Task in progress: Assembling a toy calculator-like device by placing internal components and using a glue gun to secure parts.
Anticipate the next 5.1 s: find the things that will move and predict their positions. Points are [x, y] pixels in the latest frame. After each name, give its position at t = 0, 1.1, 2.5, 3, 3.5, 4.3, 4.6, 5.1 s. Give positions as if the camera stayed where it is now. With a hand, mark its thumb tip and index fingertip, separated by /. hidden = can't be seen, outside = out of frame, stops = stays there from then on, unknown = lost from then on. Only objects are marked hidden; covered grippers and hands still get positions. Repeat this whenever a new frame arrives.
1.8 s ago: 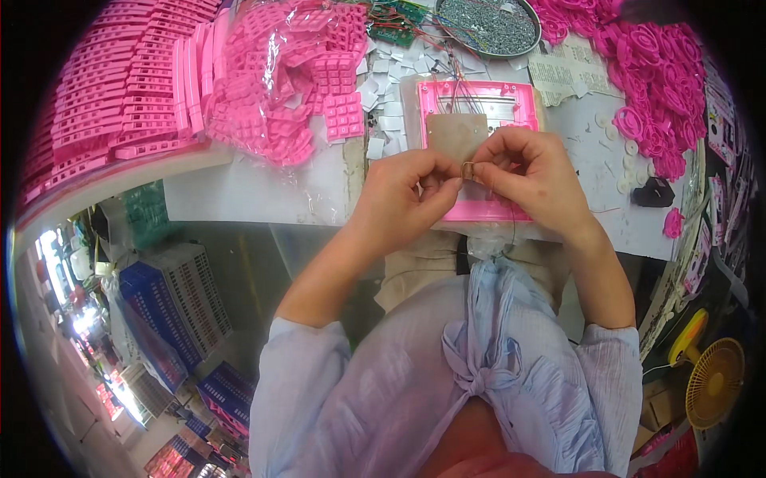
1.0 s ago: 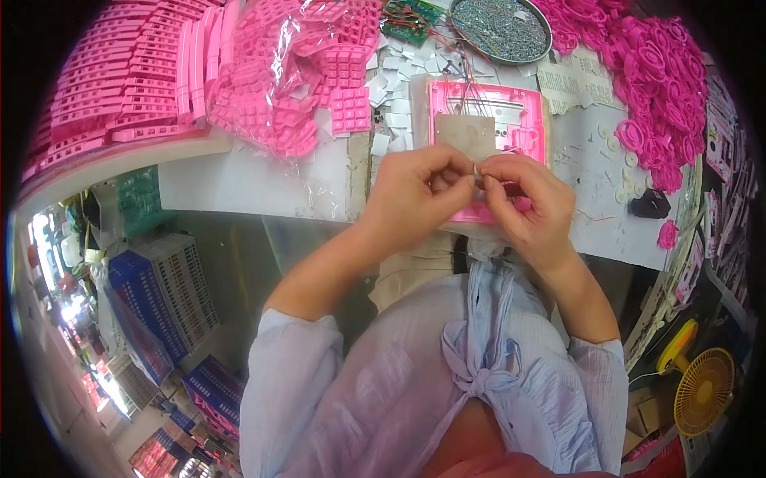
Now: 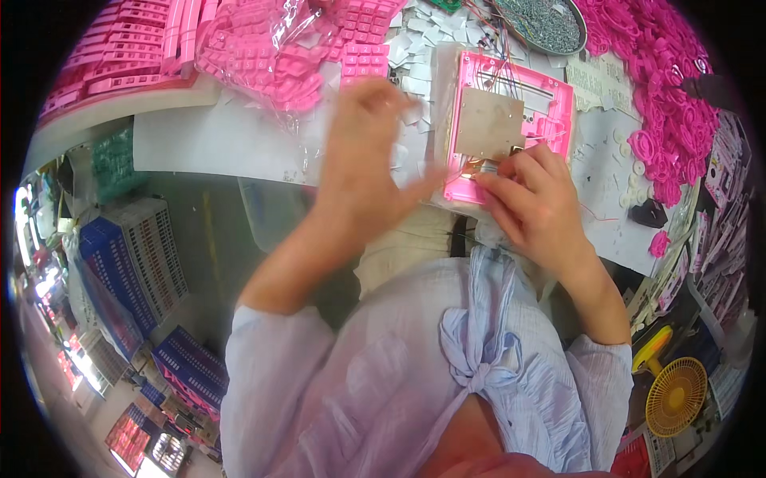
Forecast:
pink plastic toy housing with circuit board: [507, 129] [507, 129] [517, 163] [507, 137] [505, 134] [505, 142] stops
left hand: [425, 136]/[419, 119] [477, 163]/[475, 151] [558, 151]/[568, 133] [498, 223]/[519, 212] [495, 230]/[526, 215] [505, 75]/[505, 64] [509, 79]/[501, 66] [520, 104]/[516, 98]
right hand: [494, 196]/[491, 181] [508, 201]/[497, 175] [541, 221]/[546, 214] [537, 225]/[538, 209] [521, 96]/[534, 94] [545, 98]/[538, 75] [541, 100]/[541, 95] [532, 153]/[540, 151]

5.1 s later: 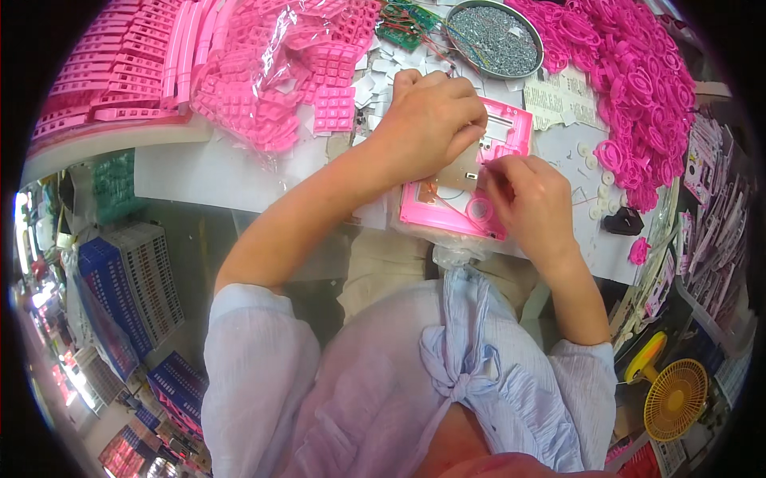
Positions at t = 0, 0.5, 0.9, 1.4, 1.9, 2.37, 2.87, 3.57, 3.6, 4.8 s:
left hand: [475, 131]/[472, 126] [469, 152]/[477, 141] [474, 145]/[477, 136] [474, 127]/[465, 118] [474, 125]/[466, 117] [473, 121]/[464, 113] [457, 77]/[446, 66] [454, 99]/[453, 89] [456, 101]/[454, 92] [442, 130]/[441, 123]
right hand: [490, 176]/[498, 173] [492, 174]/[501, 170] [494, 175]/[499, 167] [494, 155]/[497, 147] [498, 164]/[494, 153] [503, 158]/[492, 140] [494, 170]/[487, 145] [470, 89]/[477, 85] [471, 92]/[479, 88] outside

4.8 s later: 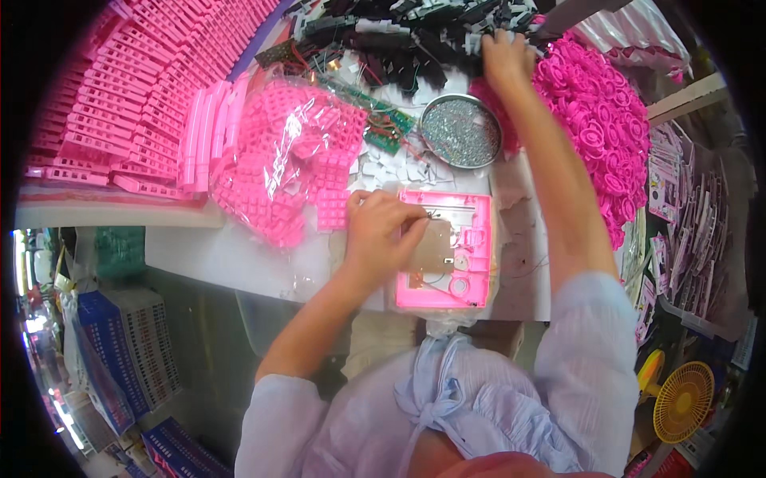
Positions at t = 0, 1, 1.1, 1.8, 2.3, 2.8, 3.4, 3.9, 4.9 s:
black and grey plastic mechanism: hidden [436, 238] [446, 227] [439, 251] [425, 252] [439, 248] [439, 248] [460, 243] [449, 246]
grey electric screwdriver: [577, 12] [577, 12] [577, 12] [577, 12] [577, 12] [577, 12] [621, 126] [634, 238] [593, 218]
left hand: [421, 224]/[420, 218] [415, 221]/[415, 217] [415, 219]/[414, 214] [417, 239]/[427, 231] [427, 229]/[424, 222] [463, 132]/[460, 131] [473, 180]/[464, 179] [438, 257]/[444, 251] [429, 264]/[423, 239]
right hand: [496, 52]/[489, 32] [441, 270]/[441, 213] [460, 252]/[456, 205] [454, 264]/[442, 232] [456, 266]/[443, 236] [727, 265]/[747, 247] [579, 150]/[560, 101] [521, 277]/[517, 226] [424, 243]/[446, 218]

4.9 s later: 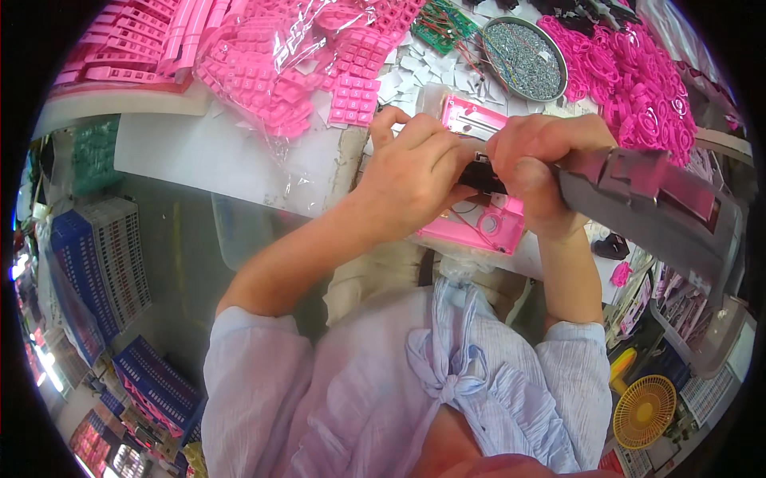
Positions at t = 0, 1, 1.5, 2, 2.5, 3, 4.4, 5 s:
pink plastic toy housing with circuit board: [479, 203] [479, 203] [479, 203] [479, 203] [479, 203] [479, 203] [490, 183] [283, 277]
black and grey plastic mechanism: [481, 177] [495, 131] [495, 134] [480, 128] [480, 128] hidden [496, 134] hidden
grey electric screwdriver: [634, 203] hidden hidden [702, 119] [706, 116] [718, 220] [669, 86] hidden
left hand: [462, 191]/[467, 159] [474, 174]/[476, 120] [479, 147]/[476, 113] [518, 67]/[519, 67] [529, 69]/[527, 70] [532, 151]/[538, 145] [490, 142]/[506, 118] [294, 266]/[296, 236]
right hand: [500, 164]/[533, 142] [513, 147]/[530, 106] [637, 152]/[660, 126] [680, 92]/[679, 57] [656, 87]/[657, 52] [690, 191]/[707, 130] [576, 75]/[573, 28] [632, 115]/[636, 104]

